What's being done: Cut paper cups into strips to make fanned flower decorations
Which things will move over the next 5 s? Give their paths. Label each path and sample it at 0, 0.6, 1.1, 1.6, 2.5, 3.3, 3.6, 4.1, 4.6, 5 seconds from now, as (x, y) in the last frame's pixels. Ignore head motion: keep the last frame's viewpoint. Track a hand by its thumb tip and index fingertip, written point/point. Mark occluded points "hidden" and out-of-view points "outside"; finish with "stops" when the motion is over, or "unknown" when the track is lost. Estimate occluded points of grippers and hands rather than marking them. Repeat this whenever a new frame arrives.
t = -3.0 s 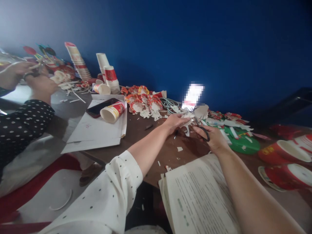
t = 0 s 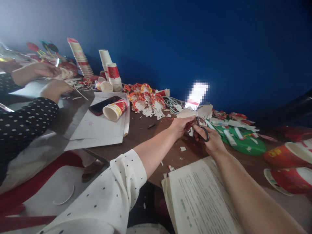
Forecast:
white cut paper cup piece: (187, 114) (187, 114) (187, 114) (187, 113) (187, 113) (190, 114) (196, 116) (196, 116) (193, 114) (190, 113)

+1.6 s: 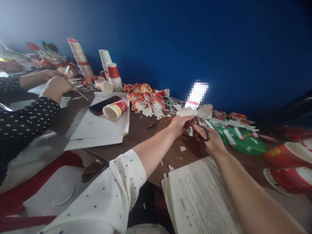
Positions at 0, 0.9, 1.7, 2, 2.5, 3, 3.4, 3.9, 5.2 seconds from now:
white cut paper cup piece: (187, 112) (187, 113) (189, 114) (195, 116) (196, 116) (193, 114) (190, 113) stops

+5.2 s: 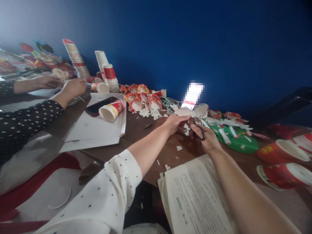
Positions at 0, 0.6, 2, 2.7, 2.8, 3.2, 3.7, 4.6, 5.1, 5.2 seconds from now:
right hand: (192, 125)/(189, 130) (192, 125)/(190, 132) (191, 124)/(191, 132) (194, 124)/(190, 130) (194, 124)/(190, 130) (194, 124)/(190, 131) (192, 126)/(191, 133) (190, 127)/(188, 130) (190, 126)/(194, 135) (190, 126)/(194, 135)

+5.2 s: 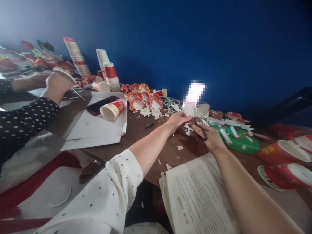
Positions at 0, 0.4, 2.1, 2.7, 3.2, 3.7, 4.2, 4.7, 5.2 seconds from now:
right hand: (192, 126)/(195, 135) (192, 126)/(196, 135) (193, 125)/(192, 133) (192, 125)/(196, 136) (192, 125)/(196, 137) (191, 125)/(196, 136) (190, 127)/(188, 129) stops

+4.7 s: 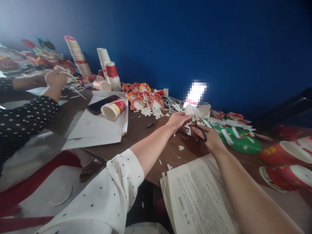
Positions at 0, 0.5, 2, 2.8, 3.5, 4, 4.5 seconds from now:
white cut paper cup piece: (192, 112) (191, 113) (190, 114) (193, 116) (193, 117) (195, 118) (194, 120)
right hand: (191, 128)/(189, 127) (192, 127)/(190, 127) (193, 126)/(192, 128) (195, 125)/(199, 133) (194, 126)/(194, 131) (194, 125)/(199, 134) (193, 125)/(197, 135)

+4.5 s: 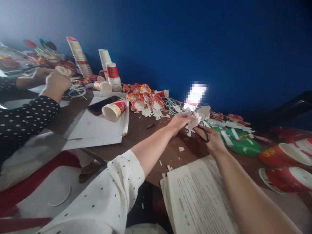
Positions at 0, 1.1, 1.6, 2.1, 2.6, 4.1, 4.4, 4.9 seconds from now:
black-handled scissors: (201, 127) (200, 129) (199, 130) (216, 120) (217, 122) (211, 121) stops
white cut paper cup piece: (195, 121) hidden (198, 122) (198, 124) (200, 129) (194, 123) (199, 118) (199, 118)
right hand: (193, 127)/(197, 136) (191, 128)/(196, 137) (190, 127)/(196, 135) (203, 121)/(207, 118) (205, 123)/(206, 120) (199, 125)/(201, 120) stops

